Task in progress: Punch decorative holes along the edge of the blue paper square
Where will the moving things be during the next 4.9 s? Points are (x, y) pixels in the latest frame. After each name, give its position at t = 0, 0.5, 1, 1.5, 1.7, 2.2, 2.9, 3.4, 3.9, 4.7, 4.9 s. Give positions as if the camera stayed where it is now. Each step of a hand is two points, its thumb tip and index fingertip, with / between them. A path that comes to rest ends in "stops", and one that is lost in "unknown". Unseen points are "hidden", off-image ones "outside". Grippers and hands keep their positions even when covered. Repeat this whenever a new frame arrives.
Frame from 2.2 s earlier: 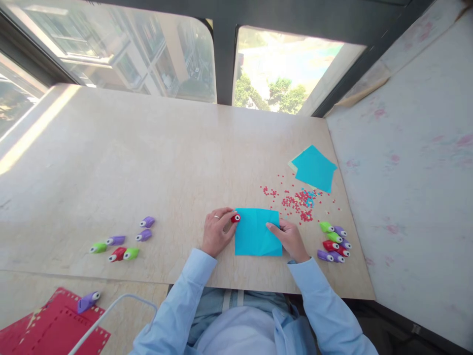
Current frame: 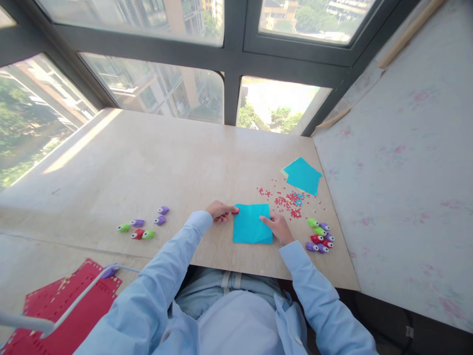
blue paper square: (253, 224) (253, 224) (254, 224) (253, 223) (255, 222) (269, 231) (263, 235) (263, 238) (264, 237) (266, 239) (267, 240)
red craft punch: (235, 210) (235, 210) (236, 210) (235, 210) (234, 209) (238, 204) (235, 207) (253, 216) (316, 229) (301, 224) (303, 227)
left hand: (240, 210)/(228, 214) (239, 210)/(231, 212) (240, 211)/(231, 211) (240, 209)/(229, 210) (238, 207)/(233, 210) (239, 202)/(229, 213) (238, 209)/(233, 208) (252, 220)/(250, 222) (318, 234)/(307, 234) (297, 227)/(296, 224) (297, 228)/(300, 222)
right hand: (260, 216)/(264, 223) (260, 216)/(264, 223) (261, 217)/(264, 223) (262, 216)/(264, 221) (265, 216)/(268, 222) (280, 227)/(277, 225) (278, 231)/(276, 232) (277, 234)/(274, 233) (277, 231)/(274, 227) stops

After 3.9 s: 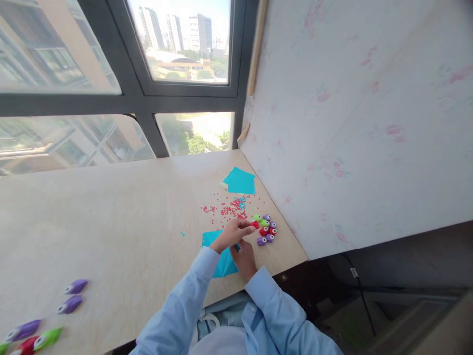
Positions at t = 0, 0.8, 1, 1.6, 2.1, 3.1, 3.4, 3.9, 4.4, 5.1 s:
purple craft punch: (70, 305) (70, 305) (70, 305) (70, 305) (84, 300) (188, 257) (191, 252) stops
left hand: (257, 228)/(253, 233) (248, 231)/(248, 228) (249, 231)/(251, 225) (131, 262)/(132, 258) (89, 304)/(75, 297) (182, 263)/(190, 253) (188, 258)/(194, 250) stops
right hand: (232, 243)/(229, 240) (232, 241)/(229, 240) (232, 241)/(229, 240) (230, 245)/(235, 247) (231, 247)/(237, 247) (230, 246)/(235, 250) (226, 243)/(230, 247) (221, 241)/(225, 244) stops

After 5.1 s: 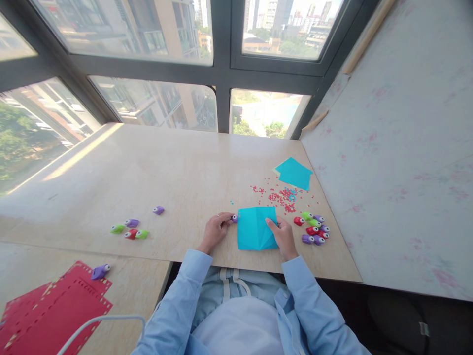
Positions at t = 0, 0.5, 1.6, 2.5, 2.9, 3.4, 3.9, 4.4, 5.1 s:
blue paper square: (257, 228) (253, 226) (251, 228) (250, 228) (251, 227) (253, 226) (256, 226) (276, 232) (265, 237)
left hand: (230, 221)/(236, 217) (231, 221)/(237, 218) (236, 214)/(224, 224) (240, 216)/(229, 221) (240, 215)/(228, 222) (227, 201)/(222, 210) (230, 206)/(226, 212) (232, 207)/(228, 213) (234, 214)/(231, 213)
right hand: (268, 219)/(266, 221) (262, 217)/(265, 225) (262, 219)/(266, 226) (261, 219)/(264, 227) (262, 219)/(266, 227) (265, 218)/(268, 226) (266, 218)/(271, 227) (290, 225)/(286, 227) (279, 229)/(277, 234)

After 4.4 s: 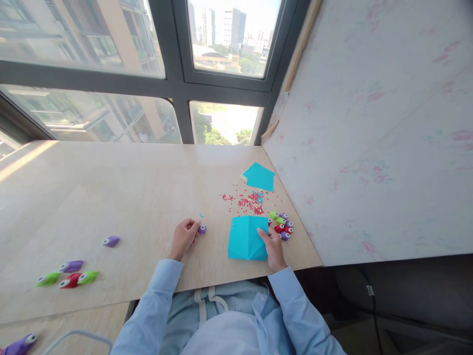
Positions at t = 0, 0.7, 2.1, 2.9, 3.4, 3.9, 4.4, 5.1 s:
blue paper square: (248, 238) (238, 245) (235, 243) (240, 250) (240, 250) (238, 250) (242, 242) (229, 245)
purple craft punch: (201, 229) (201, 227) hidden (269, 231) stops
purple craft punch: (111, 241) (111, 241) (111, 241) (107, 245) (141, 232) (155, 231) (205, 241) (202, 238)
left hand: (201, 222)/(198, 228) (204, 229)/(201, 228) (270, 233)/(266, 230) (113, 248)/(107, 240) (143, 237)/(138, 230) (158, 235)/(155, 231) (206, 245)/(205, 241) (204, 242)/(204, 238)
right hand: (260, 228)/(257, 230) (250, 234)/(250, 239) (251, 240)/(250, 245) (248, 239)/(252, 242) (248, 239)/(253, 243) (244, 237)/(248, 241) (247, 226)/(254, 231) (233, 231)/(235, 234)

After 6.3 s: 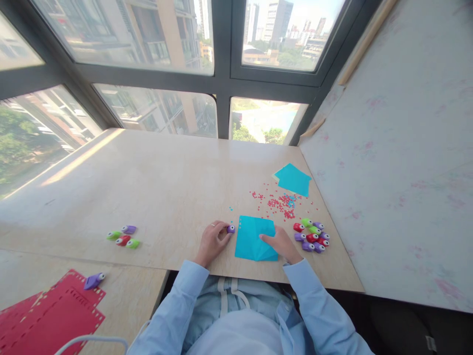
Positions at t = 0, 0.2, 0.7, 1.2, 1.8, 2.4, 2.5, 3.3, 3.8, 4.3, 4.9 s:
blue paper square: (256, 239) (258, 236) (260, 243) (259, 256) (264, 243) (255, 236) stops
left hand: (229, 233)/(231, 228) (230, 233)/(231, 228) (238, 240)/(235, 227) (245, 245)/(243, 247) (226, 235)/(221, 228) (220, 234)/(221, 233) (220, 233)/(221, 233) (222, 232)/(222, 232) (222, 231)/(223, 232) (228, 233)/(229, 224) (227, 235)/(230, 225)
right hand: (260, 234)/(261, 232) (263, 233)/(263, 234) (266, 244)/(262, 236) (267, 249)/(260, 239) (267, 238)/(267, 236) (258, 232)/(257, 226) stops

